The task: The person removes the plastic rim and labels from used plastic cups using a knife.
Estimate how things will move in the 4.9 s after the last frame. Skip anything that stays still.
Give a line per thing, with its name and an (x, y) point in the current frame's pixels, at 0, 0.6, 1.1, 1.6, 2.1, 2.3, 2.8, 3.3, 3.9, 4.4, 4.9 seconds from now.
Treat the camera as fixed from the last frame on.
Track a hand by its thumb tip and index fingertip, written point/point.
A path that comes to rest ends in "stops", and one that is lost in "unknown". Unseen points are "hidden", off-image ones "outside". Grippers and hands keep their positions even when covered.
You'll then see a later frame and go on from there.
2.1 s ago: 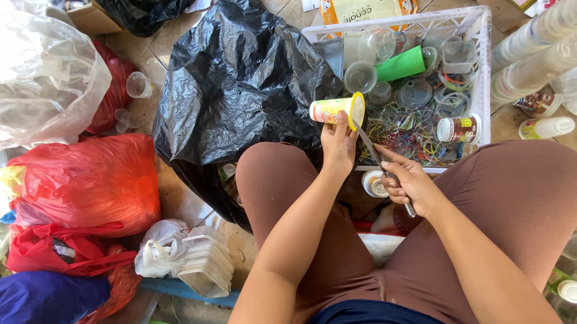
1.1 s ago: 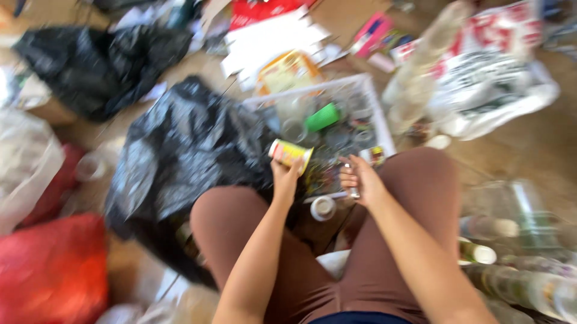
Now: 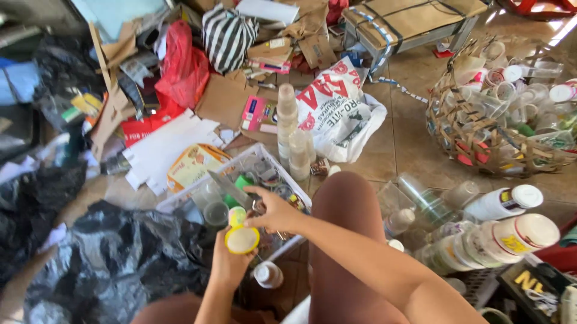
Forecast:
yellow printed plastic cup: (240, 230) (251, 203) (255, 199) (246, 198) (241, 204) (245, 207) (248, 194) (248, 187) (237, 186) (245, 185) (238, 184)
knife with brown handle: (247, 201) (257, 180) (264, 180) (269, 179) (270, 194) (272, 201) (275, 202) (278, 200) (284, 212) (283, 208) (285, 207)
left hand: (236, 234)/(242, 225) (241, 203)/(254, 198) (240, 202)/(255, 197) (235, 204)/(248, 198) (228, 210)/(243, 205) (228, 211)/(245, 203) (231, 203)/(237, 197) (242, 198)/(235, 190) (233, 196)/(224, 192) (243, 195)/(227, 189) (245, 195)/(218, 189)
right hand: (248, 226)/(246, 190) (262, 196)/(254, 167) (262, 195)/(260, 166) (262, 195)/(265, 171) (274, 191)/(274, 201) (274, 196)/(272, 204) (276, 199)/(278, 207) (278, 196)/(276, 206) (282, 207)/(273, 213) (282, 203)/(273, 209) (287, 206)/(287, 214)

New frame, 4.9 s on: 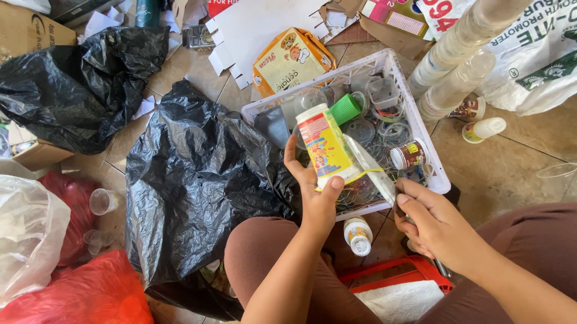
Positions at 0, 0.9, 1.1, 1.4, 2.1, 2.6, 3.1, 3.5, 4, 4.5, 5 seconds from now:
yellow printed plastic cup: (327, 145) (331, 139) (330, 138) (323, 135) (311, 142) (314, 136) (306, 140) (305, 137) stops
knife with brown handle: (395, 200) (395, 192) (395, 190) (396, 195) (386, 198) (387, 195) (382, 185) (385, 190) (388, 189) (382, 190) (389, 187)
left hand: (340, 177)/(294, 138) (336, 164)/(300, 133) (327, 161)/(308, 130) (327, 160)/(302, 127) (325, 168)/(285, 131) (325, 158)/(289, 124) (326, 170)/(274, 131) (323, 167)/(271, 129) (320, 165)/(271, 128) (337, 159)/(273, 129) (330, 159)/(273, 129)
right hand: (399, 201)/(396, 212) (401, 196)/(398, 206) (403, 193)/(391, 183) (399, 189)/(385, 160) (390, 198)/(375, 171) (392, 198)/(379, 168) (390, 190)/(379, 184) (390, 194)/(378, 194) (391, 191)/(384, 193) (387, 192)/(378, 194) (392, 191)/(386, 193)

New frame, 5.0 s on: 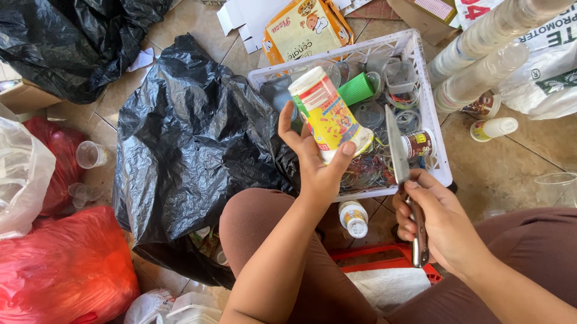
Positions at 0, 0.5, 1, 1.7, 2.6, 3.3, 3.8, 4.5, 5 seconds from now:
yellow printed plastic cup: (328, 114) (353, 127) (370, 142) (335, 111) (346, 122) (342, 118) (335, 112) (337, 112) (342, 117)
knife with brown handle: (404, 183) (405, 184) (418, 190) (447, 157) (434, 173) (440, 181) (435, 187) (431, 185) (429, 181)
left hand: (353, 144)/(293, 104) (379, 161)/(313, 112) (394, 180)/(332, 123) (342, 136)/(305, 103) (370, 167)/(307, 98) (363, 162)/(302, 94) (358, 153)/(306, 96) (363, 148)/(302, 101) (372, 149)/(309, 104)
right hand: (407, 187)/(400, 189) (418, 173)/(403, 193) (419, 168)/(415, 198) (442, 152)/(452, 114) (436, 188)/(430, 153) (446, 197)/(439, 163) (434, 197)/(427, 163) (434, 194)/(423, 160) (430, 192)/(424, 159)

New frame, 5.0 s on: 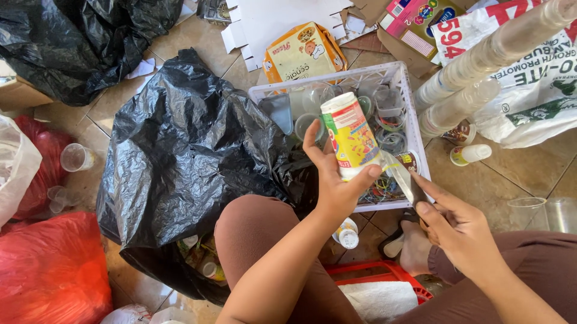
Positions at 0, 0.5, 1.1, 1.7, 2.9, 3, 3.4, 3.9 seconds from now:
yellow printed plastic cup: (350, 135) (350, 138) (356, 128) (349, 134) (348, 133) (357, 130) (356, 136) (361, 139)
knife with brown handle: (420, 202) (418, 197) (428, 202) (423, 197) (424, 193) (429, 193) (424, 201) (429, 200)
left hand: (377, 166)/(318, 121) (379, 166)/(319, 125) (365, 150)/(324, 115) (358, 150)/(324, 123) (348, 149)/(313, 118) (354, 149)/(318, 116) (361, 152)/(332, 118) (366, 152)/(334, 120)
right hand: (422, 211)/(416, 181) (419, 209)/(414, 179) (426, 208)/(420, 178) (420, 205)/(415, 174) (416, 197)/(411, 167) (426, 194)/(421, 164) (425, 196)/(411, 171) (426, 191)/(409, 167)

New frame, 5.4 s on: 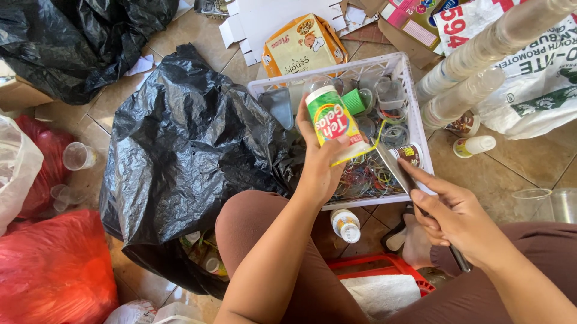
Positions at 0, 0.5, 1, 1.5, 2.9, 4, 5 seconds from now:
yellow printed plastic cup: (334, 123) (346, 129) (361, 138) (366, 143) (353, 137) (363, 147) (391, 177)
knife with brown handle: (415, 198) (415, 199) (416, 199) (408, 195) (406, 186) (439, 175) (407, 162)
left hand: (345, 139)/(308, 95) (342, 137)/(327, 99) (342, 128)/(356, 103) (351, 127)/(360, 110) (327, 133)/(323, 106) (347, 162)/(334, 120) (385, 189)/(385, 156)
right hand: (413, 194)/(400, 166) (414, 197)/(399, 169) (414, 204)/(403, 172) (409, 198)/(397, 167) (405, 189)/(399, 157) (427, 177)/(438, 141) (389, 177)/(413, 139)

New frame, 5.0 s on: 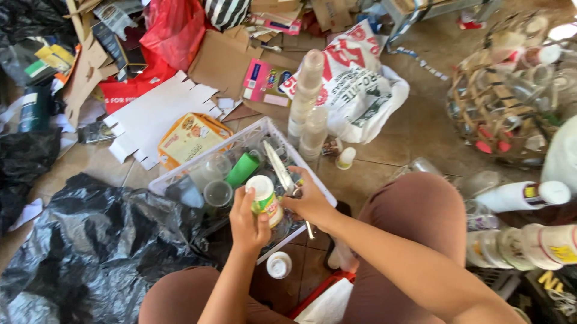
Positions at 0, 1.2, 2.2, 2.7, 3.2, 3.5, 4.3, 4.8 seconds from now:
yellow printed plastic cup: (264, 200) (247, 206) (248, 191) (258, 196) (271, 195) stops
knife with brown handle: (290, 186) (291, 206) (296, 205) (297, 197) (295, 200) (296, 201) (302, 192) (302, 192)
left hand: (265, 210)/(252, 186) (247, 222)/(219, 209) (216, 193)/(231, 174) (235, 199)/(237, 174) (257, 188)/(263, 174) (269, 197)/(262, 173) (279, 205)/(266, 179) (280, 201)/(264, 182)
right hand: (280, 202)/(289, 169) (281, 198)/(280, 186) (287, 208)/(286, 187) (284, 221)/(287, 187) (283, 217)/(285, 187) (284, 221)/(282, 197) (290, 210)/(290, 188) (288, 206)/(290, 186)

